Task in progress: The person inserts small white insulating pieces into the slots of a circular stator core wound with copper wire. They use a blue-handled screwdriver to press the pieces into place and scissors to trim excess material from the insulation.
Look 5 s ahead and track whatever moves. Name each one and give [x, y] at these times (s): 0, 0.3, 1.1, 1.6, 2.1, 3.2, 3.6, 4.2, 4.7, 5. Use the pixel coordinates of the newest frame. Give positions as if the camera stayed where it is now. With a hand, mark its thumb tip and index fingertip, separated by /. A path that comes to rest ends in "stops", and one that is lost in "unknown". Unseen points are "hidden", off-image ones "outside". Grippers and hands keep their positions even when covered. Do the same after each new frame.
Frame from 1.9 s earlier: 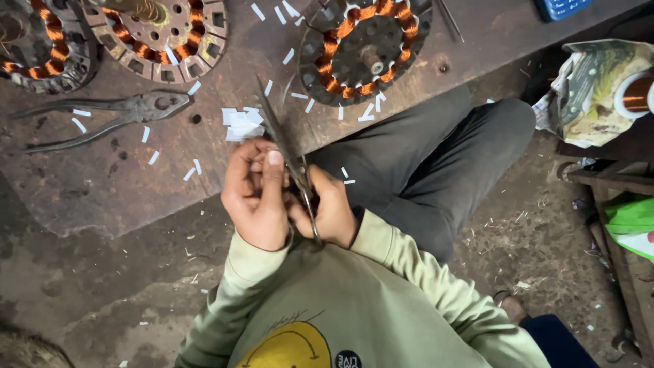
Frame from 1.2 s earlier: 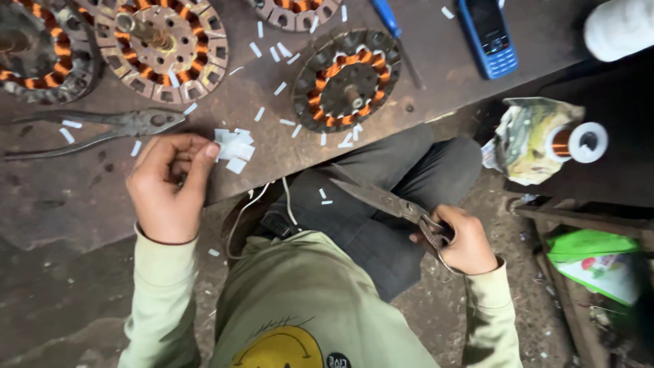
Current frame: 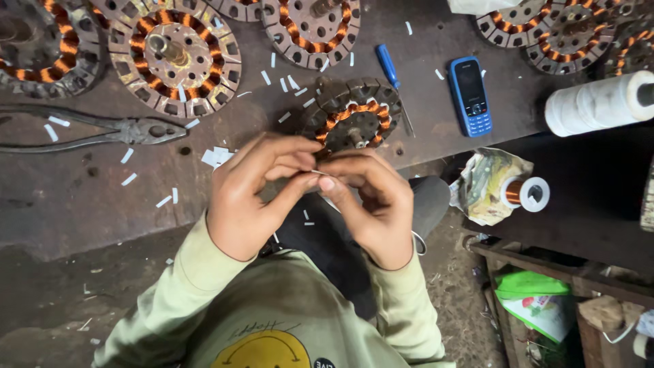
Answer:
dark copper-wound stator core with shaft: [353, 119] [353, 119] [357, 152] [357, 153] [360, 153] [359, 155] [363, 148] [362, 146] [364, 147] [350, 148]
blue-handled screwdriver: [396, 86] [396, 86] [396, 86] [396, 86] [396, 86] [396, 86] [396, 86] [504, 80] [485, 152] [397, 156]
small white insulating piece: [319, 173] [374, 140] [380, 165] [373, 169] [383, 166] [411, 167] [384, 124] stops
left hand: [311, 175]/[314, 144] [338, 141]/[312, 99] [361, 166]/[366, 139] [361, 166]/[367, 139] [364, 164]/[368, 136] [363, 162]/[366, 135] [369, 163]/[371, 136] [369, 163]/[376, 127] [371, 164]/[380, 128] [363, 163]/[374, 129]
right hand: [324, 180]/[325, 166] [377, 148]/[384, 137] [386, 173]/[392, 168] [386, 179]/[388, 173] [392, 169]/[397, 170] [414, 166]/[429, 164] [393, 121]/[390, 114] [486, 88]/[525, 65] [473, 143]/[492, 143] [389, 157]/[406, 139]

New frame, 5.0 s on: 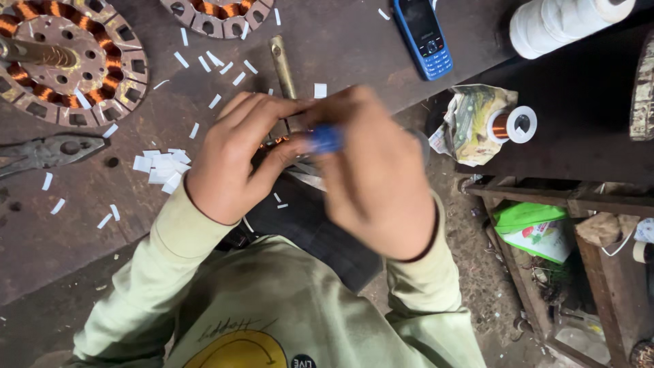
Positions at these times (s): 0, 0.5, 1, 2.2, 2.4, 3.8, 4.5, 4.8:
dark copper-wound stator core with shaft: [291, 127] [305, 136] [308, 134] [297, 133] [296, 131] [286, 116] [289, 123] [290, 122]
blue-handled screwdriver: [319, 140] [223, 211] [206, 224] [347, 48] stops
small white insulating piece: [320, 90] [320, 90] [320, 90] [320, 90] [338, 74] hidden [310, 135] [307, 139]
left hand: [299, 146]/[301, 103] [283, 152]/[299, 116] [287, 155]/[297, 117] [288, 153]/[274, 119] [286, 152]/[275, 117] [288, 142]/[274, 104] [293, 143]/[282, 111] [293, 142]/[282, 110]
right hand: [313, 140]/[324, 117] [260, 193]/[252, 161] [251, 178]/[251, 163] [345, 76]/[348, 57] [341, 89]/[339, 67] [364, 156]/[350, 132] [327, 147]/[318, 138] [331, 152]/[320, 141]

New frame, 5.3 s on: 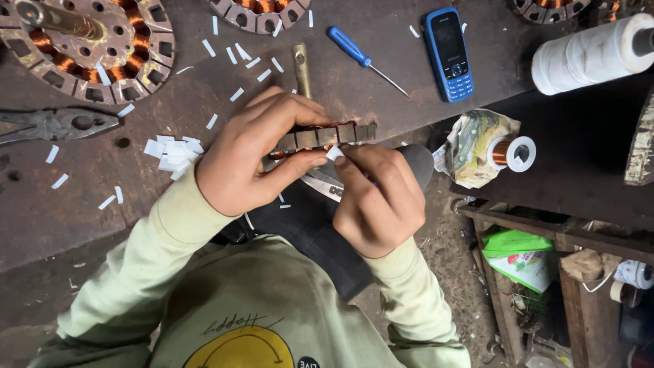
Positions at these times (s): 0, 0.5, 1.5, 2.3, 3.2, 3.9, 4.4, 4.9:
dark copper-wound stator core with shaft: [318, 137] [315, 137] [319, 174] [317, 183] [323, 135] [321, 132] stops
blue-handled screwdriver: [368, 63] [368, 63] [368, 63] [368, 63] [370, 56] [420, 144] [439, 146] [392, 135]
left hand: [321, 159]/[316, 127] [320, 153]/[319, 123] [329, 187]/[317, 152] [313, 206]/[317, 163] [336, 162]/[302, 124] [338, 159]/[329, 112] [344, 154]/[334, 110] [337, 152]/[330, 118]
right hand: [349, 173]/[344, 160] [339, 172]/[339, 162] [316, 197]/[340, 143] [311, 211]/[340, 150] [367, 64]/[390, 56] [388, 145]/[459, 121] [402, 151]/[475, 138] [372, 148]/[416, 142]

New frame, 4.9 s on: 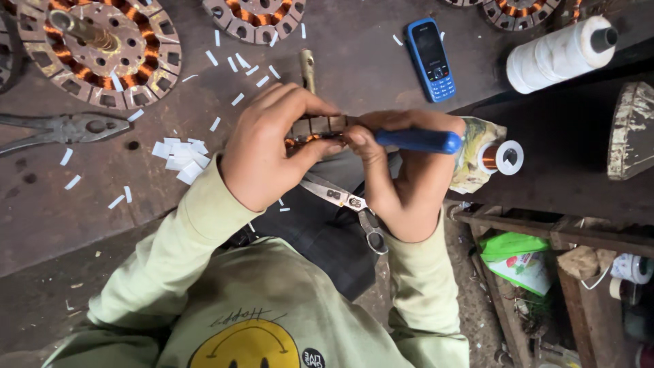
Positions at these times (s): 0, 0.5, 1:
blue-handled screwdriver: [382, 137] [440, 141] [369, 124]
right hand: [363, 139]/[401, 130] [422, 133]/[458, 134] [352, 134]/[375, 116]

